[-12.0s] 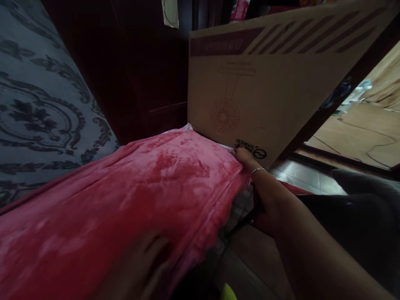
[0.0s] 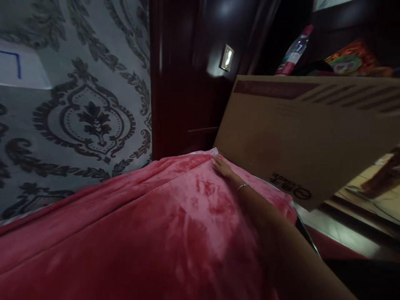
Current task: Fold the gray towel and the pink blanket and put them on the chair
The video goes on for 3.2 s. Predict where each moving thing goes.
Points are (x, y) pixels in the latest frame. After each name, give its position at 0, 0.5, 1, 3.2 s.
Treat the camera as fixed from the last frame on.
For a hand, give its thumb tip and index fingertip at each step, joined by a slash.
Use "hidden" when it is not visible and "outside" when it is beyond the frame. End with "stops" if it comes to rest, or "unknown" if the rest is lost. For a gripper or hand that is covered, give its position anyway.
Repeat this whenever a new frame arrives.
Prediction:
pink fleece blanket: (125, 246) (101, 269) outside outside
right hand: (213, 163)/(212, 158) (247, 186)/(243, 179) (256, 213)/(250, 200) unknown

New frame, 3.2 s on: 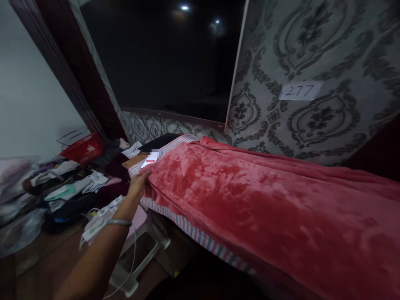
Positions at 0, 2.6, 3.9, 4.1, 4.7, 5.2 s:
pink fleece blanket: (275, 200) (309, 224) (310, 222) (304, 217) (307, 223) (306, 219)
left hand: (153, 170)/(149, 174) (252, 237)/(261, 233) (233, 158)/(236, 156) (233, 160)/(229, 154) (232, 161)/(229, 155) (230, 202)/(232, 187)

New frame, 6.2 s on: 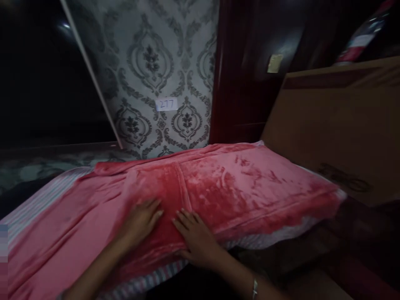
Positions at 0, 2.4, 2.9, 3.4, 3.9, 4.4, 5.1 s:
pink fleece blanket: (203, 193) hidden (200, 190) (201, 193) (200, 193) (198, 197) (196, 198)
left hand: (159, 210)/(161, 200) (184, 162)/(191, 164) (185, 164)/(191, 166) (208, 163)/(208, 164) (208, 155)/(203, 147) (200, 161)/(197, 154) (199, 157)/(197, 157)

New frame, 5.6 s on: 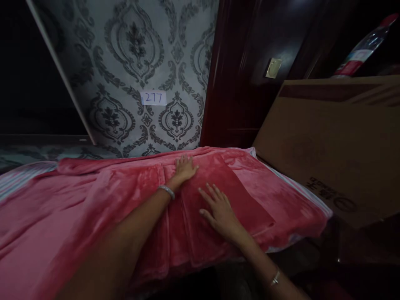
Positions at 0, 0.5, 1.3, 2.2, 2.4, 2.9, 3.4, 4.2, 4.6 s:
pink fleece blanket: (176, 208) (174, 205) (173, 195) (176, 205) (175, 206) (174, 206) (176, 206) (178, 210) (179, 209)
left hand: (196, 169)/(191, 159) (198, 175)/(192, 166) (221, 172)/(219, 163) (205, 221)/(205, 199) (205, 221)/(204, 199) (201, 251)/(206, 222) (201, 242)/(206, 223) (199, 263)/(203, 250) (198, 253)/(203, 245)
right hand: (199, 215)/(198, 195) (194, 224)/(193, 203) (220, 211)/(220, 194) (224, 210)/(223, 195) (232, 201)/(233, 189) (244, 194)/(243, 191) (244, 212)/(238, 204) (230, 248)/(224, 228) (232, 248)/(225, 228)

